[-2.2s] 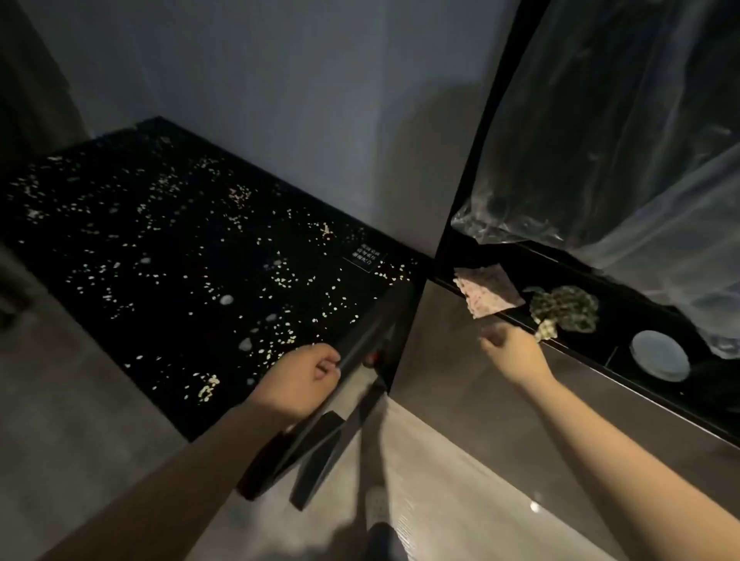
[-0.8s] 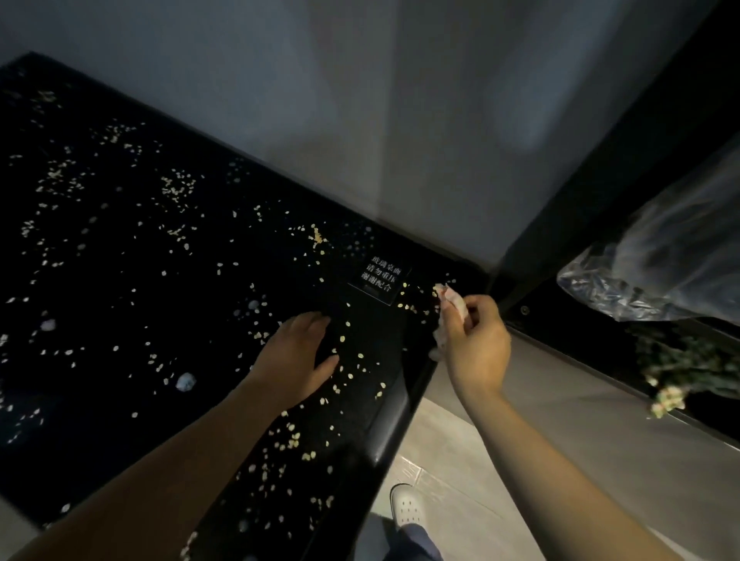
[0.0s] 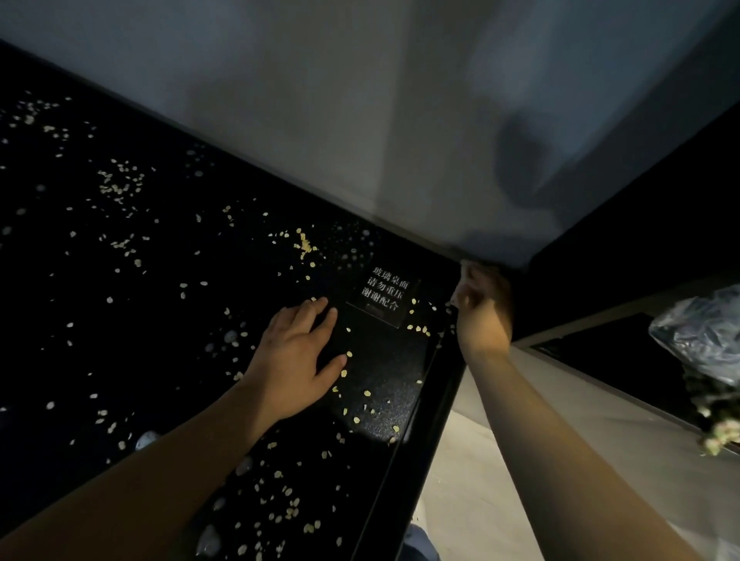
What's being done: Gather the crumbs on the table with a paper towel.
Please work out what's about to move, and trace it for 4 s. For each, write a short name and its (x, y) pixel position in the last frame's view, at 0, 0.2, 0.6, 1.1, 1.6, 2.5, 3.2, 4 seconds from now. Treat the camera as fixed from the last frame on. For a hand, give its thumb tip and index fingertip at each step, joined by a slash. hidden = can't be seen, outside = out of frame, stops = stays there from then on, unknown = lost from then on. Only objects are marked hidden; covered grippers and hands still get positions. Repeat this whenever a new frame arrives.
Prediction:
pink patterned paper towel: (465, 281) (445, 299) (462, 278) (418, 336) (412, 327) (377, 411) (374, 458) (423, 365)
left hand: (344, 355)/(328, 316) (343, 357)/(327, 319) (347, 356)/(329, 311) (346, 356)/(330, 309) (347, 359)/(330, 314) (303, 480)/(281, 377) (298, 478)/(276, 382) (271, 509)/(246, 425)
right hand: (473, 290)/(469, 272) (439, 317)/(436, 303) (467, 286)/(462, 271) (432, 339)/(425, 324) (417, 332)/(409, 325) (385, 409)/(377, 388) (385, 447)/(377, 424) (427, 361)/(424, 341)

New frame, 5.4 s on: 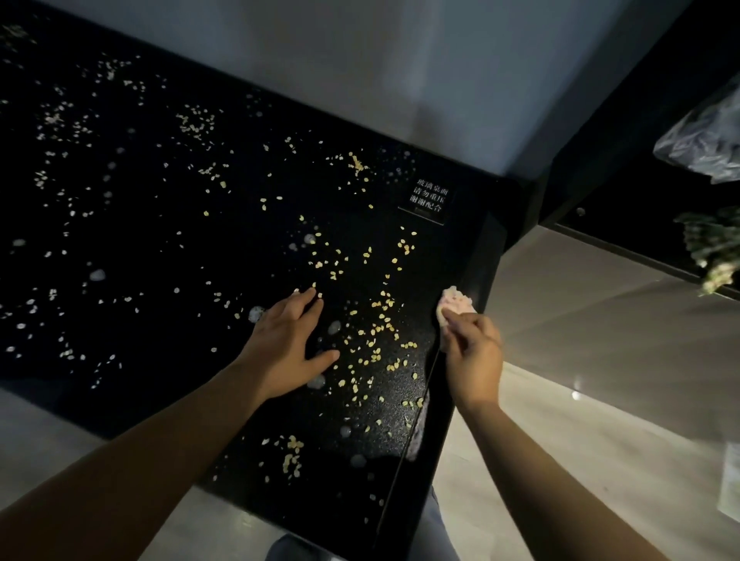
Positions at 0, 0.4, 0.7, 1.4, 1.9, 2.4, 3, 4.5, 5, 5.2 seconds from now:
pink patterned paper towel: (454, 307) (427, 350) (437, 341) (434, 382) (418, 440) (369, 458) (366, 480) (294, 412) (372, 349) (330, 369)
left hand: (341, 350)/(320, 291) (311, 415)/(295, 338) (309, 422)/(289, 343) (310, 429)/(289, 344) (294, 423)/(284, 349) (282, 508)/(268, 404) (279, 508)/(269, 401) (208, 434)/(207, 379) (244, 384)/(236, 333) (250, 384)/(238, 332)
right hand: (445, 330)/(442, 311) (434, 362)/(428, 341) (428, 369)/(425, 347) (416, 411)/(414, 388) (417, 454)/(417, 430) (366, 470)/(366, 445) (342, 518)/(345, 476) (302, 424)/(304, 398) (363, 371)/(364, 346) (336, 381)/(330, 358)

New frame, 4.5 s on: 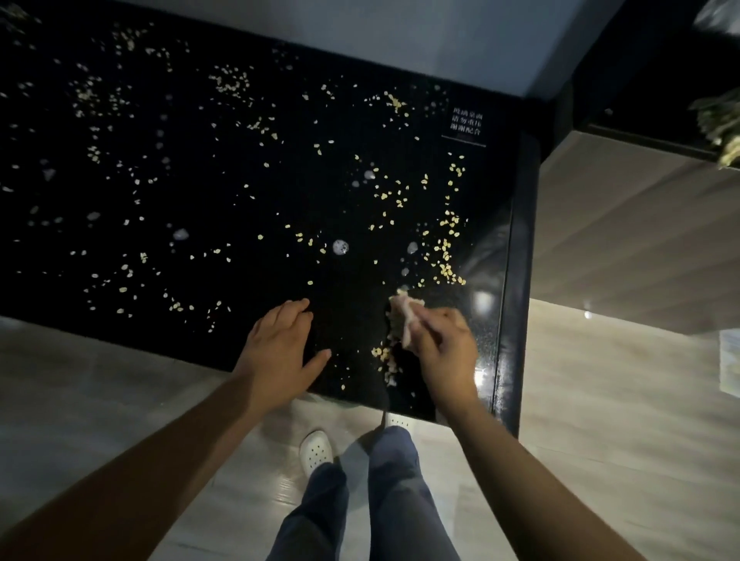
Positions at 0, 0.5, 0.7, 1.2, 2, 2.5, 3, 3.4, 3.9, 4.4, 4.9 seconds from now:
pink patterned paper towel: (405, 316) (454, 258) (426, 276) (444, 216) (412, 208) (467, 149) (469, 126) (416, 159) (512, 102) (412, 125) (434, 79)
left hand: (333, 347)/(314, 306) (354, 301)/(332, 262) (356, 302)/(331, 262) (362, 304)/(330, 264) (346, 228)/(330, 198) (358, 220)/(335, 183) (358, 223)/(336, 182) (359, 222)/(338, 181) (368, 220)/(340, 174) (369, 218)/(341, 170) (367, 217)/(339, 165)
right hand: (415, 324)/(411, 302) (450, 277)/(444, 258) (434, 285)/(425, 266) (443, 233)/(437, 217) (416, 217)/(409, 201) (466, 155)/(464, 147) (479, 125)/(477, 114) (424, 171)/(415, 161) (517, 93)/(509, 101) (422, 137)/(413, 125) (440, 80)/(437, 74)

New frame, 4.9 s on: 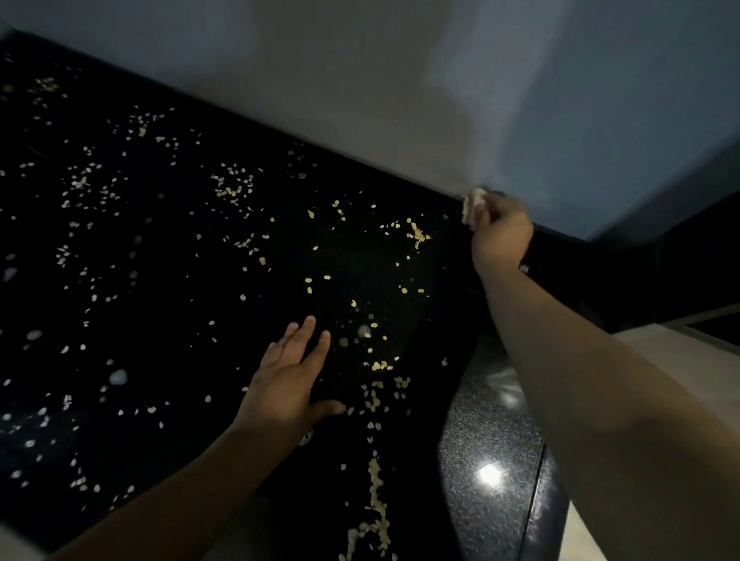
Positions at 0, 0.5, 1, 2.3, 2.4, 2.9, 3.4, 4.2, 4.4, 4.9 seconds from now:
pink patterned paper towel: (474, 207) (435, 251) (400, 265) (500, 322) (466, 354) (474, 277) (488, 303) (486, 346) (404, 402) (372, 407)
left hand: (346, 395)/(325, 318) (347, 394)/(328, 319) (348, 396)/(329, 319) (349, 401)/(329, 321) (349, 401)/(330, 321) (346, 400)/(329, 323) (346, 399)/(329, 323) (346, 399)/(328, 323) (346, 399)/(328, 323) (281, 483)/(282, 384)
right hand: (481, 212)/(479, 201) (452, 256)/(450, 242) (414, 272)/(408, 260) (503, 344)/(496, 338) (478, 377)/(468, 367) (478, 289)/(474, 281) (497, 306)/(497, 292) (485, 368)/(483, 349) (412, 427)/(401, 407) (374, 437)/(366, 416)

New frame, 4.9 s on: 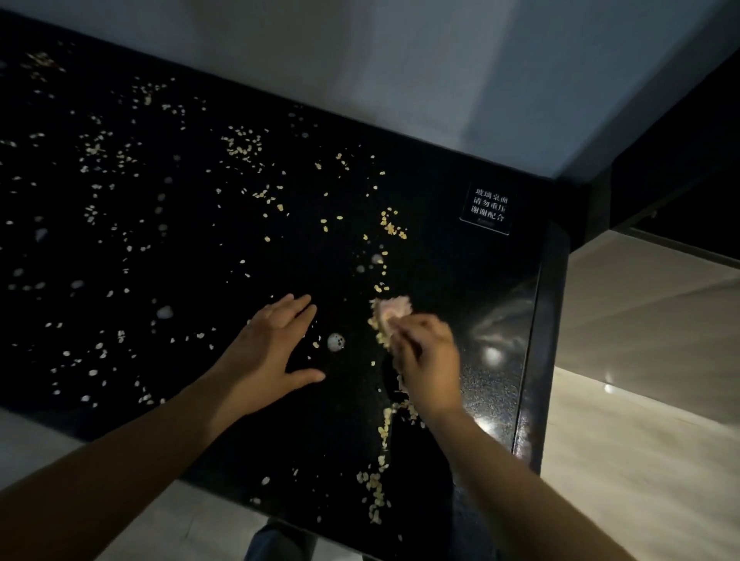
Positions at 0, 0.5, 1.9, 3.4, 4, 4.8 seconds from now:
pink patterned paper towel: (392, 313) (433, 307) (456, 343) (451, 529) (349, 473) (378, 403)
left hand: (327, 372)/(317, 298) (308, 393)/(296, 305) (284, 423)/(274, 340) (272, 467)/(273, 390) (222, 493)/(219, 418) (195, 434)/(199, 356)
right hand: (397, 336)/(388, 321) (431, 323)/(428, 309) (461, 358)/(461, 339) (446, 553)/(455, 523) (355, 490)/(358, 464) (384, 416)/(393, 394)

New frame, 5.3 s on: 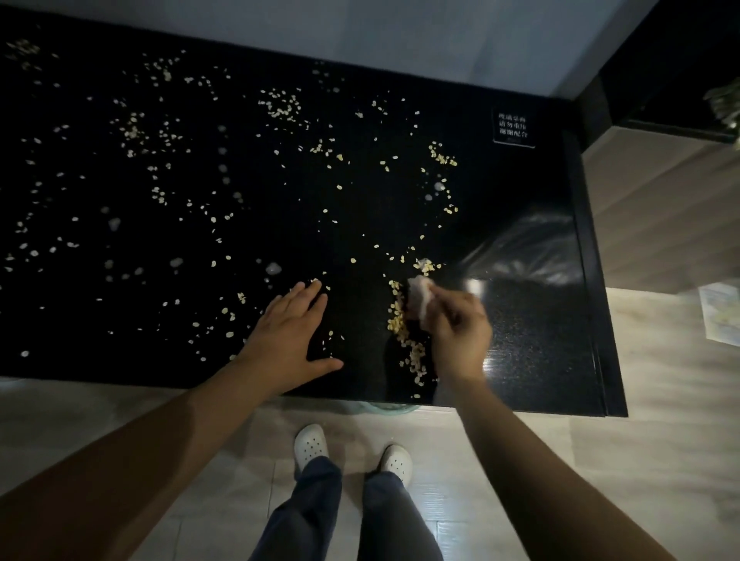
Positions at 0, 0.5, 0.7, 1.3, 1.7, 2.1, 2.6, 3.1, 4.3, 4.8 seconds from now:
pink patterned paper towel: (420, 297) (423, 258) (429, 258) (431, 219) (479, 180) (407, 196) (445, 143) (438, 119) (387, 120) (362, 109)
left hand: (345, 356)/(326, 284) (348, 341)/(330, 282) (344, 296)/(332, 264) (359, 223)/(344, 185) (358, 213)/(343, 173) (355, 194)/(340, 147) (355, 193)/(338, 147) (355, 186)/(335, 152) (313, 167)/(290, 128) (314, 170)/(290, 131)
right hand: (433, 305)/(428, 287) (423, 274)/(418, 258) (443, 259)/(439, 245) (431, 227)/(429, 209) (486, 179)/(486, 170) (418, 197)/(412, 182) (448, 148)/(448, 138) (449, 114)/(449, 107) (398, 113)/(395, 110) (365, 115)/(363, 110)

